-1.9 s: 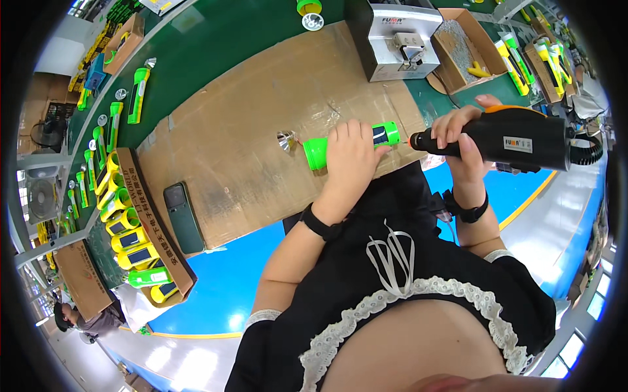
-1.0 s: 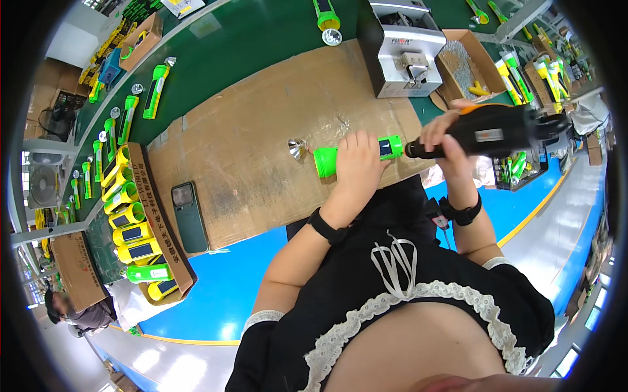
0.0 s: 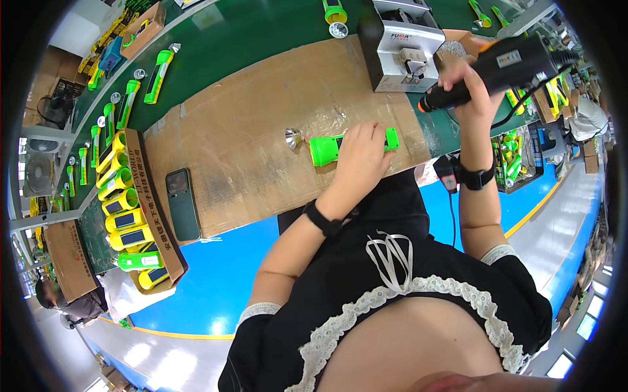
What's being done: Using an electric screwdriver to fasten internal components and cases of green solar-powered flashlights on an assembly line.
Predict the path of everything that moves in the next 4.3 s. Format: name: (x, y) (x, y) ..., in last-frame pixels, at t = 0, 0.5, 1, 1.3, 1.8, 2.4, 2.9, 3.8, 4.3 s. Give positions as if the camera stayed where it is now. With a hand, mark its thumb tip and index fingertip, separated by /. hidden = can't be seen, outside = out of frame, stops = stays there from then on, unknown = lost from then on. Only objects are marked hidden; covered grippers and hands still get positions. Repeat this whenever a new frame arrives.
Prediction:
black electric screwdriver: (494, 73) (482, 99) (472, 100) (497, 117) (491, 120) (471, 106) (432, 89) (492, 43) (469, 40)
green solar flashlight: (354, 145) (355, 150) (356, 150) (354, 156) (350, 168) (349, 164) (348, 162) (352, 157) (349, 154)
left hand: (389, 155)/(385, 131) (389, 156)/(387, 133) (389, 157)/(386, 133) (389, 158)/(383, 133) (386, 158)/(371, 137) (384, 162)/(376, 140) (384, 160)/(375, 141) (378, 165)/(367, 137) (346, 171)/(331, 148)
right hand: (463, 67)/(467, 37) (442, 101)/(453, 68) (438, 101)/(451, 70) (484, 111)/(491, 76) (485, 116)/(488, 74) (432, 108)/(448, 72) (390, 110)/(395, 82) (461, 29)/(476, 13) (440, 43)/(447, 23)

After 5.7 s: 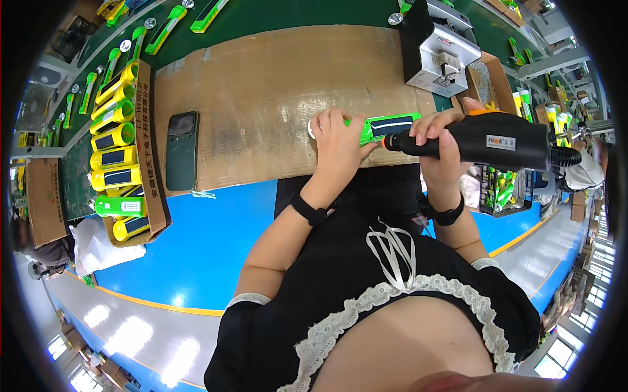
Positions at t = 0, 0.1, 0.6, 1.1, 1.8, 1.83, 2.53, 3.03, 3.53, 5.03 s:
black electric screwdriver: (476, 141) (471, 140) (470, 128) (468, 125) (451, 127) (450, 125) (535, 107) (508, 59) (501, 103) (425, 81)
left hand: (371, 144)/(365, 117) (372, 145)/(366, 117) (373, 147)/(367, 118) (373, 145)/(367, 118) (373, 143)/(364, 118) (373, 143)/(364, 118) (358, 147)/(357, 118) (346, 152)/(356, 124) (369, 146)/(364, 120) (367, 140)/(365, 111)
right hand: (441, 130)/(468, 96) (434, 132)/(459, 96) (430, 122)/(451, 89) (428, 118)/(450, 86) (398, 121)/(422, 92) (394, 121)/(418, 93) (512, 86)/(529, 66) (483, 46)/(501, 38) (466, 96)/(477, 67) (385, 95)/(396, 70)

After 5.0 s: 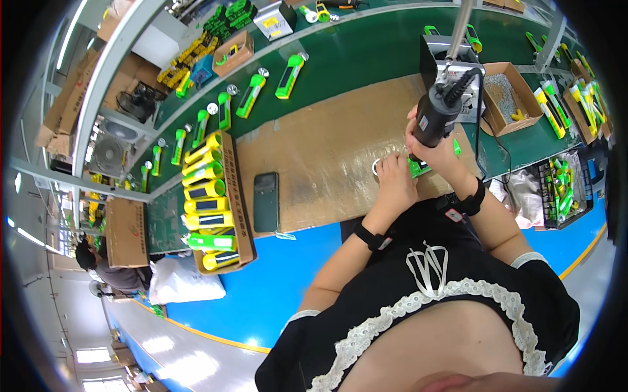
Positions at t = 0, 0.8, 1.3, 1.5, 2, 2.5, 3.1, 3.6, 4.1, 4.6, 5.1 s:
black electric screwdriver: (435, 118) (511, 149) (520, 162) (514, 148) (481, 131) (506, 146) (503, 156) (512, 148) (519, 178) (530, 102) (492, 59)
green solar flashlight: (422, 163) (368, 83) (381, 56) stops
green solar flashlight: (289, 76) (289, 76) (290, 78) (265, 99) (205, 267) (216, 249) (206, 246) stops
green solar flashlight: (250, 96) (250, 96) (250, 96) (250, 96) (250, 96) (250, 96) (250, 96) (250, 96) (256, 95) (379, 147) (414, 162)
left hand: (413, 179)/(405, 155) (381, 98)/(359, 90) (298, 94)/(283, 98) (278, 116)/(260, 123) (224, 258)/(203, 262) (241, 238)/(214, 250) (233, 246)/(219, 240) (236, 179)/(222, 172) (262, 109)/(246, 100) (396, 188)/(378, 155) (435, 183)/(426, 159)
right hand: (408, 138)/(410, 116) (477, 158)/(488, 125) (493, 159)/(511, 139) (491, 146)/(506, 124) (457, 137)/(465, 110) (481, 147)/(493, 121) (476, 155)/(491, 131) (484, 143)/(500, 119) (488, 168)/(510, 146) (498, 90)/(514, 71) (469, 65)/(472, 45)

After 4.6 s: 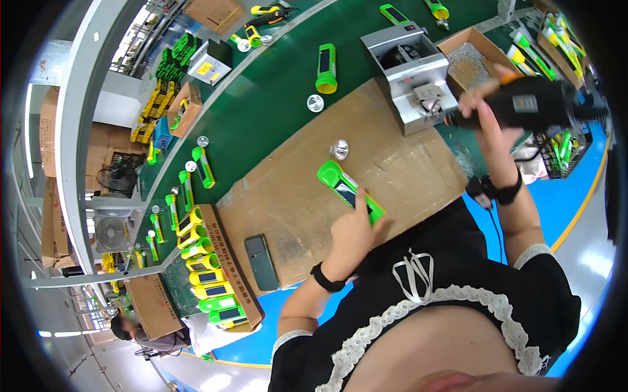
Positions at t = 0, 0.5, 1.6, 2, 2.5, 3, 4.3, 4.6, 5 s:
black electric screwdriver: (520, 106) (461, 53) (481, 160) (518, 151) (476, 71) (499, 115) (454, 136) (514, 97) (459, 44)
green solar flashlight: (350, 192) (394, 192) (400, 184) (399, 183) (395, 195) (391, 205) (394, 201) stops
left hand: (381, 220)/(355, 190) (422, 203)/(407, 181) (433, 192)/(409, 170) (432, 188)/(411, 172) (428, 192)/(420, 174) (423, 200)/(417, 181) (429, 198)/(418, 180) stops
right hand: (477, 99)/(492, 63) (432, 71)/(431, 41) (445, 170)/(454, 140) (483, 160)/(489, 106) (451, 68)/(455, 53) (468, 131)/(455, 102) (422, 164)/(420, 131) (473, 99)/(470, 76) (430, 52)/(432, 28)

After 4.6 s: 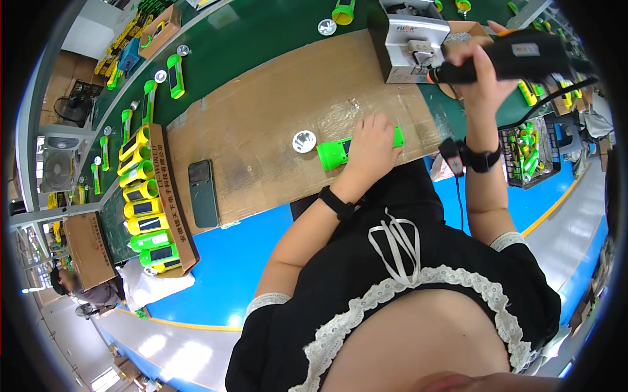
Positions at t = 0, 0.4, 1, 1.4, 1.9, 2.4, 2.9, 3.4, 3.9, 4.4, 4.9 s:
black electric screwdriver: (510, 59) (466, 13) (468, 88) (419, 95) (396, 108) (378, 100) (528, 69) (483, 27) (466, 11) (469, 75) (424, 89)
green solar flashlight: (360, 146) (362, 144) (358, 137) (359, 137) (359, 137) (356, 134) (344, 156) (359, 182) (353, 182) (372, 138) (373, 144)
left hand: (400, 150)/(394, 129) (399, 149)/(391, 130) (353, 155)/(340, 133) (354, 155)/(342, 133) (351, 155)/(342, 134) (347, 151)/(339, 133) (338, 203)/(321, 175) (338, 230)/(317, 198) (328, 216)/(305, 190) (364, 157)/(352, 137) (371, 158)/(357, 140)
right hand: (472, 47)/(473, 31) (437, 10)/outside (433, 92)/(436, 53) (378, 107)/(381, 68) (352, 125)/(359, 93) (342, 124)/(345, 92) (495, 58)/(503, 27) (456, 17)/(471, 2) (440, 11)/outside (435, 80)/(438, 37) (378, 108)/(381, 70)

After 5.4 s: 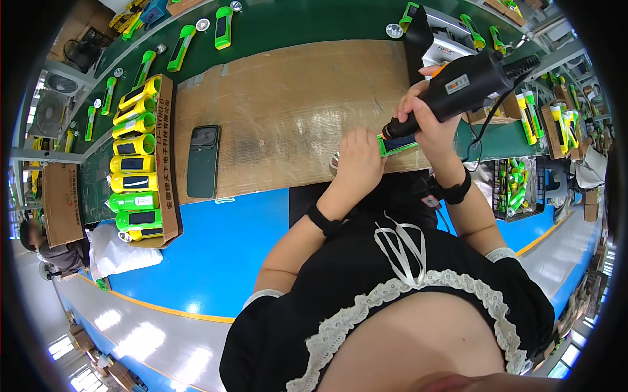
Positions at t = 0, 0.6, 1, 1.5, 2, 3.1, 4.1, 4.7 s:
black electric screwdriver: (454, 91) (422, 86) (533, 122) (518, 149) (501, 140) (515, 68) (509, 144) (513, 150)
green solar flashlight: (387, 146) (378, 145) (371, 133) (370, 14) (370, 14) (370, 14) hidden hidden
green and yellow solar flashlight: (223, 27) (223, 27) (223, 27) (223, 27) (194, 41) (323, 125) stops
green solar flashlight: (182, 47) (182, 47) (182, 47) (182, 47) (182, 39) (378, 133) (392, 140) (388, 139)
left hand: (381, 156)/(375, 136) (379, 155)/(372, 135) (358, 156)/(349, 139) (317, 22)/(284, 10) (199, 55)/(184, 51) (358, 164)/(363, 128) (399, 155)/(390, 131) (403, 152)/(387, 131)
right hand: (410, 100)/(421, 70) (385, 105)/(391, 80) (495, 116)/(502, 66) (489, 137)/(506, 118) (486, 139)/(499, 117) (494, 55)/(507, 44) (482, 138)/(493, 108) (496, 141)/(511, 112)

